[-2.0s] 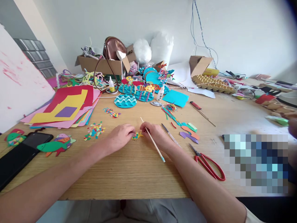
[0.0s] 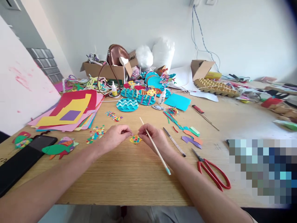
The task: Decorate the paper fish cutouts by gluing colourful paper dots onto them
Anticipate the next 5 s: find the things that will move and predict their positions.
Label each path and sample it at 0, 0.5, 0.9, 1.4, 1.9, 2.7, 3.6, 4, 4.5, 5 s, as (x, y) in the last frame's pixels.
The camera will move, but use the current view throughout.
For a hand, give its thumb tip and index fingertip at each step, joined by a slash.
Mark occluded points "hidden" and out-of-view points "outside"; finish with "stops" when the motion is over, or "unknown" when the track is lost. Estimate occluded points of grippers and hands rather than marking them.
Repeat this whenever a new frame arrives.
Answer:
wooden stick with teal tip: (155, 146) (154, 146) (155, 144) (152, 146) (150, 147) (149, 146) (157, 120) (154, 122) stops
left hand: (132, 134)/(131, 138) (138, 134)/(138, 138) (134, 134)/(135, 136) (129, 139)/(132, 142) stops
right hand: (141, 135)/(140, 134) (142, 135)/(140, 134) (144, 136)/(141, 133) (144, 139)/(141, 139) (144, 140)/(140, 139) (144, 140)/(140, 137) (144, 131)/(146, 140) stops

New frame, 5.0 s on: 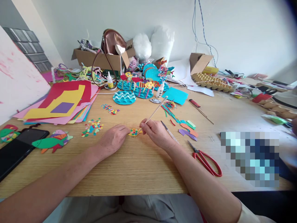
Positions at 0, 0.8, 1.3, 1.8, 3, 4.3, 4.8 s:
wooden stick with teal tip: (153, 114) (149, 111) (149, 110) (150, 110) (153, 111) (170, 113) (144, 127)
left hand: (126, 133)/(130, 135) (132, 136)/(137, 136) (132, 133)/(138, 133) (135, 131)/(138, 133) (134, 131)/(138, 133) (129, 128)/(137, 130) (127, 127)/(130, 124)
right hand: (141, 124)/(142, 132) (136, 125)/(141, 131) (137, 124)/(142, 129) (139, 123)/(142, 128) (141, 120)/(143, 129) (149, 115)/(146, 120) (149, 118)/(144, 114)

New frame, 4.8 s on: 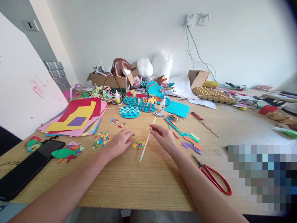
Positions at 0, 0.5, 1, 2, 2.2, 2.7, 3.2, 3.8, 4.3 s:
wooden stick with teal tip: (148, 139) (161, 144) stops
left hand: (132, 139)/(135, 136) (138, 151)/(139, 138) (130, 137)/(135, 137) (133, 139)/(138, 139) (134, 139)/(139, 138) (134, 138)/(139, 137) (134, 138)/(138, 139) (134, 139)/(135, 143) (133, 141)/(135, 142)
right hand: (152, 131)/(148, 127) (159, 135)/(156, 128) (150, 140)/(145, 137) (150, 142)/(147, 143) (150, 143)/(147, 144) (150, 142)/(146, 144) stops

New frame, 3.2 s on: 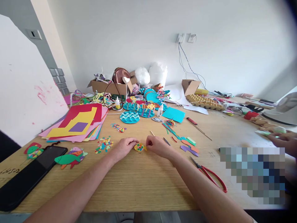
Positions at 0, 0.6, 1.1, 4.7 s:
left hand: (137, 143)/(140, 143) (136, 143)/(137, 147) (135, 146)/(137, 147) (68, 142)/(68, 145)
right hand: (150, 147)/(147, 148) (150, 145)/(148, 146) (150, 145)/(148, 146) (153, 158)/(152, 165)

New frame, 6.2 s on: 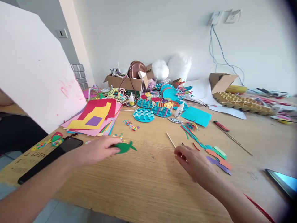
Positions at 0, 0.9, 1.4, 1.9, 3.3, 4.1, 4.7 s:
plain green paper fish: (124, 147) (155, 155) (157, 156) (156, 153) (146, 147) (155, 152) (154, 152)
white glue bottle: (180, 110) (180, 110) (186, 105) (193, 101) (178, 140) (165, 137) (163, 137)
left hand: (119, 149)/(119, 154) (146, 159)/(152, 156) (148, 160)/(153, 161) (147, 156)/(153, 156) (174, 135)/(178, 137) (140, 149)/(147, 155) (143, 152)/(149, 157)
right hand: (179, 155)/(177, 160) (185, 123)/(186, 122) unknown

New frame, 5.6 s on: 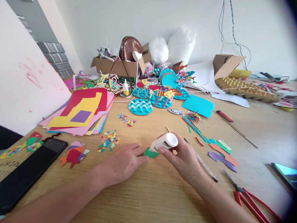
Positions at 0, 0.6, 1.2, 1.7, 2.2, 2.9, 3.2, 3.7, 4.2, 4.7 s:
left hand: (144, 161)/(148, 161) (143, 160)/(147, 161) (143, 160)/(148, 161) (143, 160)/(147, 161) (143, 160)/(147, 160) (142, 159)/(147, 160) (143, 159)/(147, 160) (143, 160)/(148, 161) (147, 164)/(151, 161) (147, 167)/(152, 161)
right hand: (158, 147)/(160, 143) (160, 145)/(164, 142) (156, 146)/(164, 146) (155, 146)/(162, 148) (155, 146)/(163, 148) (157, 146)/(164, 145) (160, 144)/(168, 144) stops

